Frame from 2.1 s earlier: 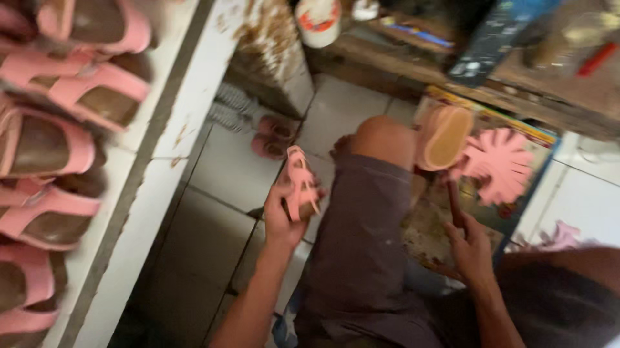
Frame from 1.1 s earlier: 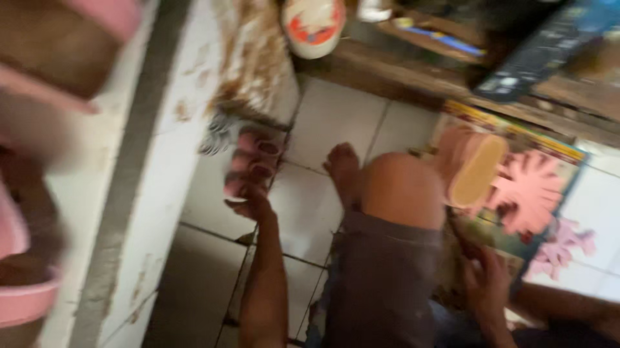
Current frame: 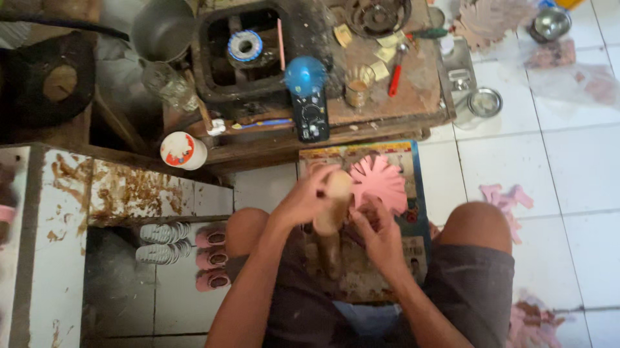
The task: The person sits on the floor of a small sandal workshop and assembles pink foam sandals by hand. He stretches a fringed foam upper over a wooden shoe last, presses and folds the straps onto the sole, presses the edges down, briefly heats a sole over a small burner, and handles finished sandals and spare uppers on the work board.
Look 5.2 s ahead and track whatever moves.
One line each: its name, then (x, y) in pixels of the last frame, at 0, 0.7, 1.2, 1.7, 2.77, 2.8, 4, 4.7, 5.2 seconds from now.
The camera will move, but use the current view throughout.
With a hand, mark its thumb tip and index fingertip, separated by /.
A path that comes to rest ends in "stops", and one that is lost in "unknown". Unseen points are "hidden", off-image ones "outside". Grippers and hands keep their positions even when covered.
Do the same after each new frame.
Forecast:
pink foam sole with tan glued face: (333, 201) (398, 92) (317, 16) (277, 42) (284, 47) stops
pink foam sole with tan glued face: (281, 43) (276, 38) (270, 29) (239, 153) (224, 53) (221, 42) (342, 206) (356, 235) (356, 237)
wooden shoe last: (330, 254) (330, 254) (330, 254) (330, 254) (327, 245) (327, 244) (362, 236) (378, 275) (374, 272)
left hand: (339, 200)/(345, 158) (276, 32)/(262, 6) (281, 21)/(274, 34) (243, 170)/(246, 168) (213, 52)/(188, 22) (207, 32)/outside (388, 287)/(338, 220) outside/(352, 235) (399, 329)/(353, 240)
right hand: (350, 206)/(360, 182) (398, 100)/(401, 83) (312, 4)/outside (263, 49)/(263, 55) (313, 265)/(315, 236) (311, 265)/(314, 235) (379, 288)/(399, 247) (392, 310)/(416, 288) (390, 305)/(404, 277)

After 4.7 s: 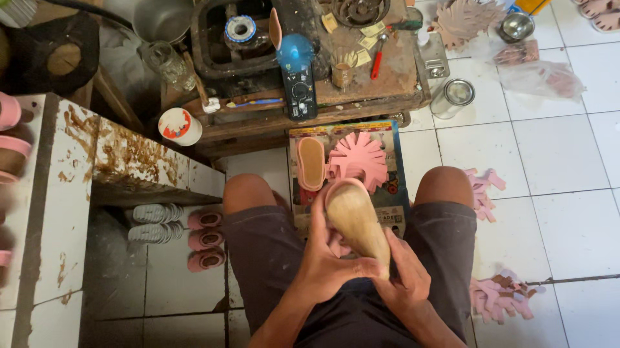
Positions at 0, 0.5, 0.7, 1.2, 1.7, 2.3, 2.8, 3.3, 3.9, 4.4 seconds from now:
wooden shoe last: (357, 224) (355, 223) (325, 206) (353, 192) (375, 172) (375, 174) (366, 167) (369, 201) (346, 200) (367, 275)
fringed pink foam upper: (357, 158) (357, 158) (357, 158) (357, 159) (366, 146) (368, 123) (432, 120) (424, 202) (397, 210) (349, 250)
left hand: (376, 270)/(335, 187) (373, 260)/(336, 193) (336, 221)/(306, 186) (372, 218)/(351, 174) (403, 195)/(393, 142) (400, 199)/(394, 142) (390, 179)/(377, 139) (389, 244)/(344, 168) (352, 214)/(330, 174) (379, 287)/(358, 212)
right hand: (371, 257)/(390, 232) (369, 254)/(380, 224) (361, 221)/(359, 186) (346, 158)/(352, 146) (378, 116)/(375, 115) (354, 108)/(367, 81) (430, 110)/(448, 87) (382, 237)/(404, 211) (398, 237)/(402, 215) (372, 252)/(372, 237)

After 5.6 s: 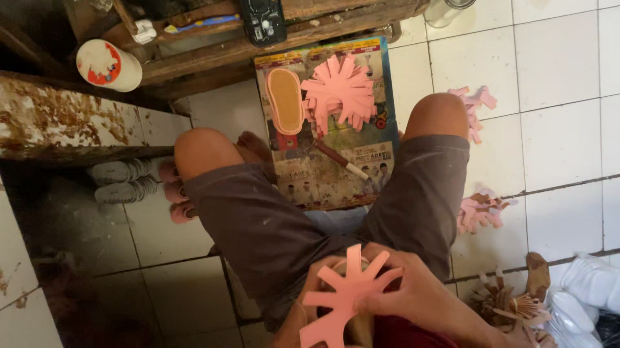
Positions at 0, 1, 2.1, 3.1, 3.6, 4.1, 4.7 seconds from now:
pink foam sole with tan glued face: hidden hidden hidden hidden (335, 293) (329, 299) (327, 322)
wooden shoe last: (360, 317) (359, 331) (359, 336) (356, 345) outside outside outside
fringed pink foam upper: (349, 293) (354, 299) (353, 299) (349, 308) (329, 322) (320, 325) outside
left hand: (314, 300)/(322, 247) (348, 313)/(347, 279) (351, 312)/(348, 283) (345, 324)/(339, 287) (324, 339)/(319, 292) (313, 343)/(323, 303) outside/(319, 311)
right hand: (361, 303)/(350, 268) (362, 321)/(346, 281) (363, 316)/(352, 287) (363, 325)/(346, 270) (363, 327)/(356, 321) (361, 316)/(355, 324) (346, 340)/(314, 303)

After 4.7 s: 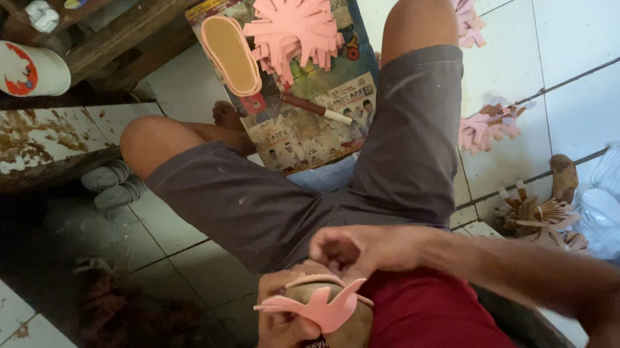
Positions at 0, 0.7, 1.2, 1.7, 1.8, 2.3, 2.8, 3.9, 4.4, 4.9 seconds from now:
pink foam sole with tan glued face: (325, 281) (358, 251) (384, 228) (375, 229) (373, 229) (365, 230) (375, 234) hidden (382, 235) (383, 244)
wooden shoe last: (342, 317) (359, 295) (387, 289) (368, 261) (355, 257) (385, 278) (392, 282) (373, 275) (396, 283) (395, 295)
fringed pink foam upper: (320, 308) (347, 258) (390, 259) (363, 222) (346, 218) (385, 246) (395, 253) (369, 236) (398, 254) (400, 267)
left hand: (319, 323)/(311, 274) (347, 278)/(343, 235) (355, 273)/(352, 269) (325, 233)/(341, 222) (314, 229)/(333, 214) (349, 252)/(356, 255) (356, 256)/(361, 257) (333, 244)/(340, 242) (361, 256)/(368, 258) (360, 261)/(368, 262)
right hand: (348, 294)/(313, 263) (361, 276)/(338, 243) (405, 271)/(381, 238) (379, 225)/(356, 190) (363, 226)/(342, 194) (406, 234)/(370, 214) (419, 242)/(379, 219) (389, 240)/(359, 211) (429, 241)/(396, 220) (431, 266)/(394, 243)

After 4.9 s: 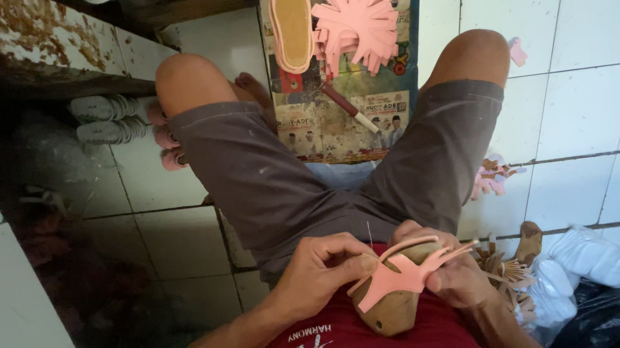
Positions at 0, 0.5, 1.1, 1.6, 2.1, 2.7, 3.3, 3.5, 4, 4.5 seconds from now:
pink foam sole with tan glued face: (391, 250) (402, 275) (347, 232) hidden hidden hidden hidden hidden (332, 247) (319, 250)
wooden shoe last: (392, 302) (398, 308) (357, 298) (359, 306) (356, 306) (356, 309) (352, 315) (350, 317) (347, 303) (338, 303)
fringed pink foam upper: (403, 276) (404, 304) (357, 261) (363, 275) (359, 276) (361, 279) (365, 319) (365, 322) (337, 276) (323, 278)
left hand: (369, 260)/(375, 264) (384, 289)/(410, 204) (356, 263)/(351, 232) (361, 278)/(356, 245) (354, 282)/(352, 249) (356, 286)/(352, 256) (364, 332)/(359, 293) (350, 324)/(350, 299) (324, 275)/(320, 242) (306, 278)/(310, 249)
right hand: (435, 282)/(396, 255) (440, 312)/(409, 266) (367, 277)/(358, 201) (362, 232)/(370, 239) (371, 236)/(365, 225) (381, 265)/(367, 247) (388, 317)/(374, 296) (388, 317)/(374, 294) (390, 254)/(351, 227) (346, 249)/(343, 252)

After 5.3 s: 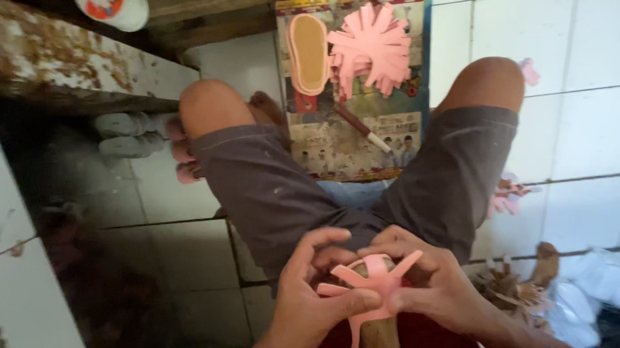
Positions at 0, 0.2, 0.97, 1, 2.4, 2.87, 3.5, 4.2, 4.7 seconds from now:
pink foam sole with tan glued face: (357, 263) (375, 269) (400, 300) (395, 294) hidden hidden hidden hidden hidden
wooden shoe last: (378, 323) (389, 327) (401, 330) (399, 325) (360, 316) (377, 339) (377, 344) (366, 292) (334, 167)
fringed pink foam upper: (376, 287) (390, 294) (406, 333) (403, 328) (381, 326) (380, 312) (378, 318) (365, 266) (333, 146)
left hand: (368, 294)/(347, 243) (376, 295)/(358, 275) (384, 299)/(425, 239) (387, 295)/(422, 232) (375, 342)/(372, 298) (377, 323)/(357, 272) (356, 290)/(360, 296) (378, 309)/(377, 252) (354, 165)/(325, 122)
right hand: (387, 303)/(368, 257) (400, 297)/(388, 265) (419, 322)/(399, 275) (426, 333)/(397, 276) (395, 297)/(381, 289) (401, 295)/(389, 219) (405, 326)/(398, 225) (382, 279)/(389, 213) (516, 155)/(519, 146)

